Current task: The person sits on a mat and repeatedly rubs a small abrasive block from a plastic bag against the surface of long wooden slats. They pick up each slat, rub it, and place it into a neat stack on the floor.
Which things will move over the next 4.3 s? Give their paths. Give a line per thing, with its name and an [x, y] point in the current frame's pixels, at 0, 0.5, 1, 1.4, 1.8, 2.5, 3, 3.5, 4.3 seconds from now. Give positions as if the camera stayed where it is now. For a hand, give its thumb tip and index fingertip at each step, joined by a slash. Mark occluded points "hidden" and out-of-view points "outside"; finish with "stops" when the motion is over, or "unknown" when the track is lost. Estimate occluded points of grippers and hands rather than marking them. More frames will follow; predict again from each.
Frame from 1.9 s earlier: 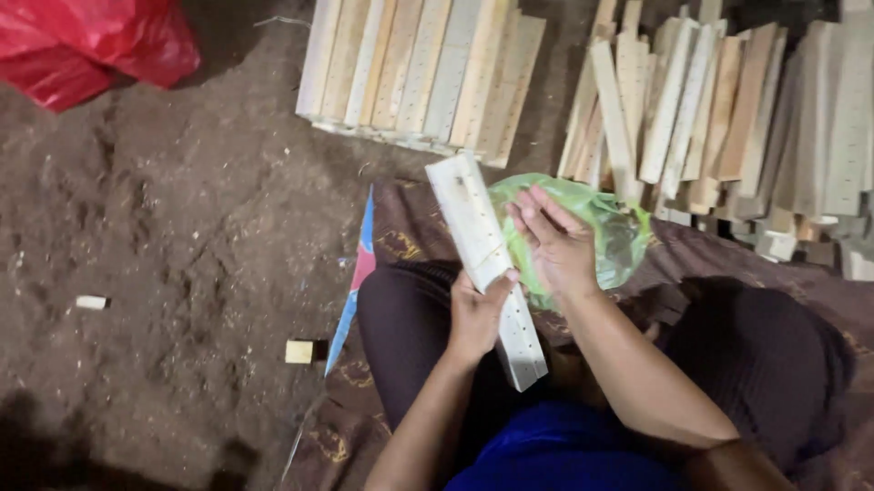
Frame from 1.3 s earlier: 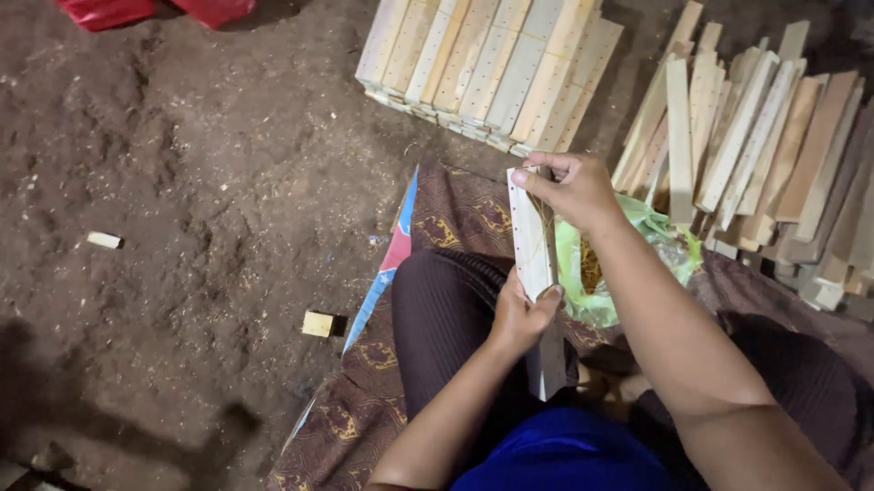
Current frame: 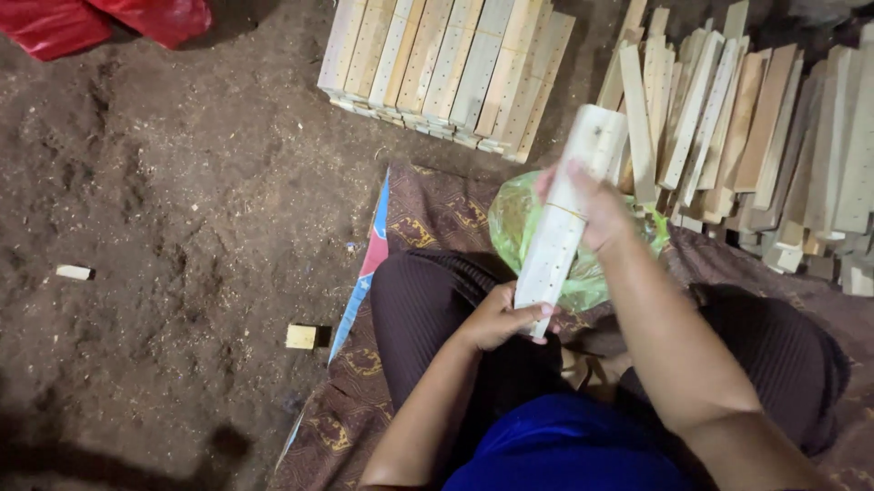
pale whitish bundle of drilled wooden slats: [567, 218] [564, 224] [577, 229] [590, 238] [588, 229] [561, 77] [545, 67] [554, 69] [554, 72]
left hand: [551, 308]/[548, 299] [552, 302]/[551, 296] [559, 306]/[554, 296] [564, 316]/[558, 304] [567, 310]/[565, 303] [527, 154]/[513, 162] [513, 142]/[502, 162] [517, 157]/[500, 159] [578, 168]/[555, 163]
right hand: [575, 169]/[549, 178] [552, 220]/[557, 211] [553, 225]/[559, 216] [580, 214]/[576, 213] [580, 211]/[576, 207] [554, 76]/[583, 74] [542, 81]/[566, 70] [550, 83]/[572, 71] [592, 198]/[599, 183]

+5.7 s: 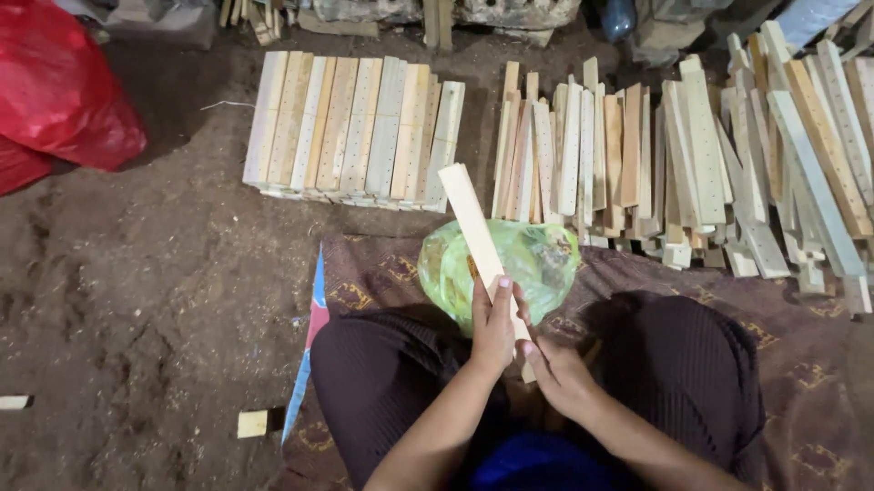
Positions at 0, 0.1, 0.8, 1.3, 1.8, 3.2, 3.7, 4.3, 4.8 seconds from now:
cream and orange bundle of drilled wooden slats: [486, 266] [486, 262] [472, 264] [474, 264] [477, 262] [477, 267] [477, 268] [499, 267] [518, 277]
left hand: [504, 281]/[507, 277] [505, 287]/[509, 278] [467, 261]/[481, 276] [464, 255]/[480, 274] [468, 250]/[489, 276] [470, 258]/[484, 279] [472, 259]/[484, 278] [517, 278]/[503, 273] [540, 289]/[524, 278]
right hand: [527, 349]/[520, 344] [526, 361]/[519, 333] [544, 289]/[544, 282] [581, 189]/[582, 170] [606, 215]/[606, 222] [602, 226]/[616, 222] [596, 229]/[590, 246] [533, 339]/[534, 345] [718, 235]/[733, 236]

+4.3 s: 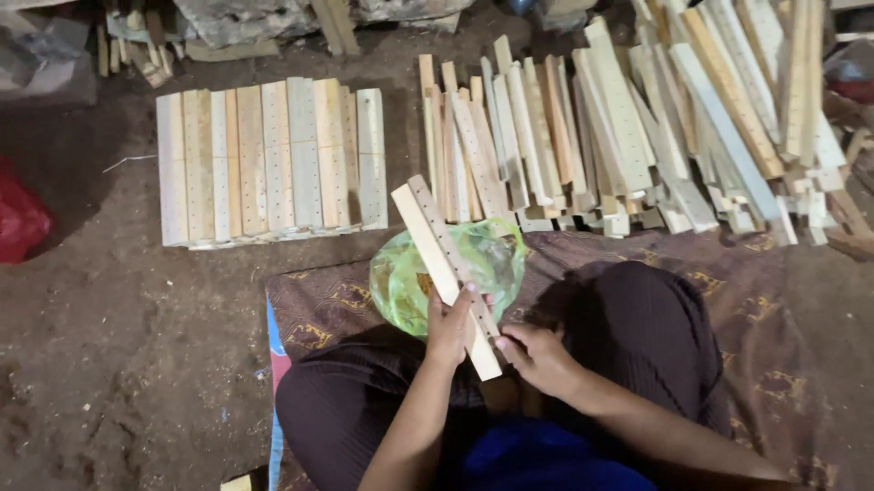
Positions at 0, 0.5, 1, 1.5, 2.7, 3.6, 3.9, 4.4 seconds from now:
cream and orange bundle of drilled wooden slats: [451, 277] [472, 282] [477, 284] [477, 289] [466, 296] [460, 292] [450, 294] [432, 295]
left hand: [470, 284]/[457, 280] [495, 289]/[478, 280] [500, 292]/[484, 283] [501, 295]/[486, 291] [490, 300]/[475, 295] [477, 297]/[471, 296] [468, 296]/[458, 291] [442, 281]/[434, 280]
right hand: [499, 342]/[501, 346] [649, 198]/[663, 195] [694, 160]/[705, 159] [623, 170]/[636, 157] [609, 162]/[624, 145] [485, 297]/[478, 276] [489, 308]/[482, 279] [494, 390]/[466, 340]

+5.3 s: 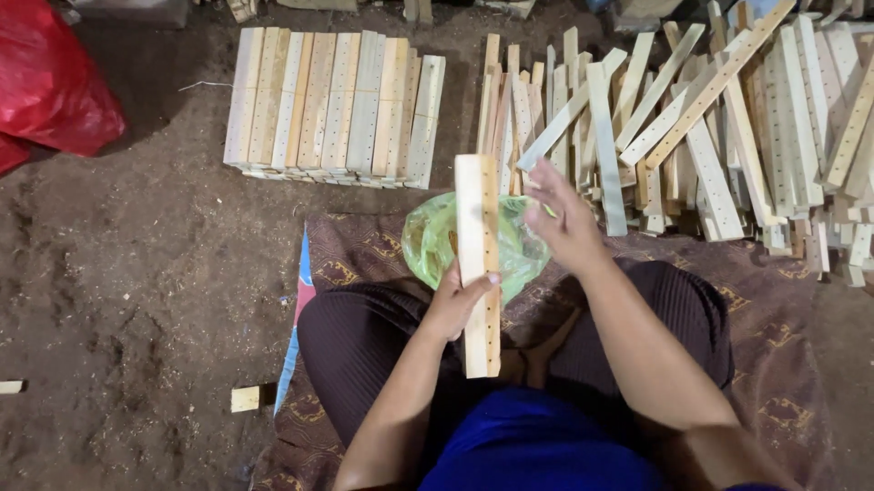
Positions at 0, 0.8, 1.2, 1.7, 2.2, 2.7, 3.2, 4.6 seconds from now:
cream and orange bundle of drilled wooden slats: [479, 266] [418, 247] [434, 254] [447, 261] [440, 260] [463, 267] [495, 298] [506, 265]
left hand: [497, 279]/[485, 260] [427, 237]/[420, 239] [448, 247]/[441, 239] [462, 259]/[454, 250] [454, 256]/[446, 246] [482, 272]/[474, 258] [495, 320]/[490, 303] [510, 302]/[497, 277]
right hand: [525, 214]/[539, 164] [477, 248]/[473, 245] [484, 255]/[481, 245] [489, 246]/[486, 240] [481, 258]/[479, 253] [519, 235]/[512, 242] [525, 237]/[521, 197] [533, 182]/[539, 152]

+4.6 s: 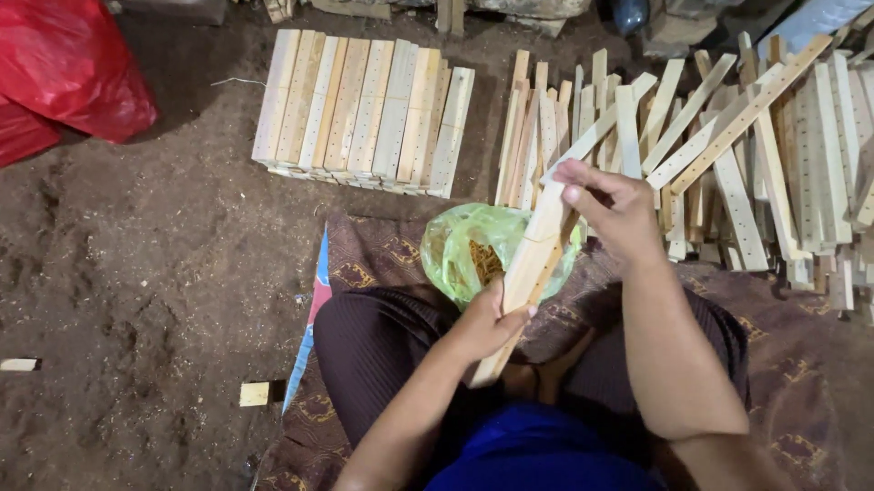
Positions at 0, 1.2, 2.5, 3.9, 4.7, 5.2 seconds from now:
cream and orange bundle of drilled wooden slats: [529, 280] [535, 306] [526, 265] [457, 128] [445, 116] [454, 117]
left hand: [530, 317]/[518, 292] [544, 320]/[539, 306] [531, 322]/[524, 322] [431, 198]/[431, 200] [421, 197]/[416, 197] [418, 207]/[414, 204]
right hand: [563, 200]/[571, 171] [582, 188]/[551, 199] [539, 227]/[516, 245] [462, 142]/[487, 139] [444, 137]/[468, 128] [543, 218]/[551, 206]

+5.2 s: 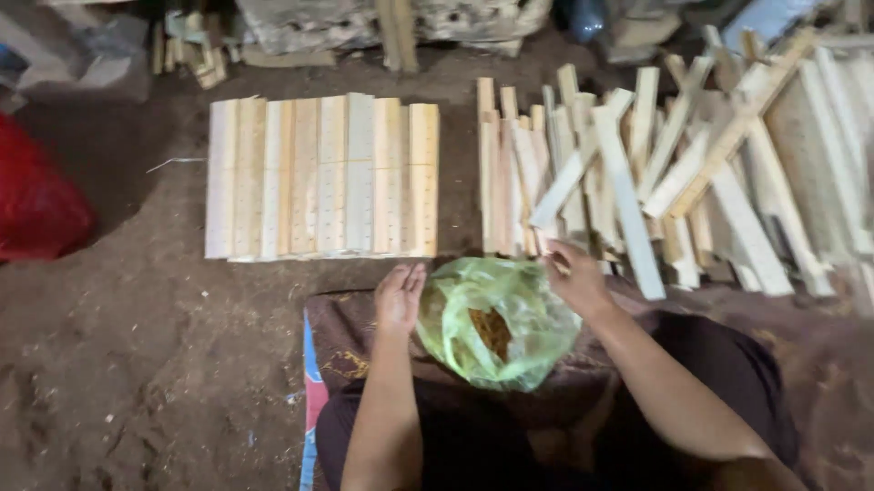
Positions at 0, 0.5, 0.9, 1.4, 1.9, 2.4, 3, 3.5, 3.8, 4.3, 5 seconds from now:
white bunch of wooden slats: [628, 202] [624, 198] [596, 187] [528, 273] [512, 276] [491, 283] [504, 284] [515, 305] [529, 308] [521, 294] [519, 309]
long tan wooden slat with holes: [742, 123] [742, 123] [742, 123] [742, 123] [742, 123] [742, 123] [742, 123] [742, 123] [725, 109] [597, 272] [560, 319]
left hand: [407, 269]/[402, 267] [502, 303]/[493, 284] [557, 321]/[549, 302] [550, 308]/[545, 294] [534, 287]/[524, 282] [529, 303]/[520, 301] [515, 309]/[541, 323] [520, 306]/[543, 331] [532, 308]/[557, 341] [535, 303]/[534, 307] [552, 332]/[533, 317]
right hand: [542, 262]/[547, 248] [651, 247]/[673, 212] [622, 242]/[641, 225] [607, 257]/[632, 236] [573, 370]/[581, 354] [560, 385]/[565, 356] [549, 384]/[544, 372] [672, 208]/[676, 201] [656, 175]/[659, 171] [594, 344]/[601, 312] [637, 238]/[654, 237]

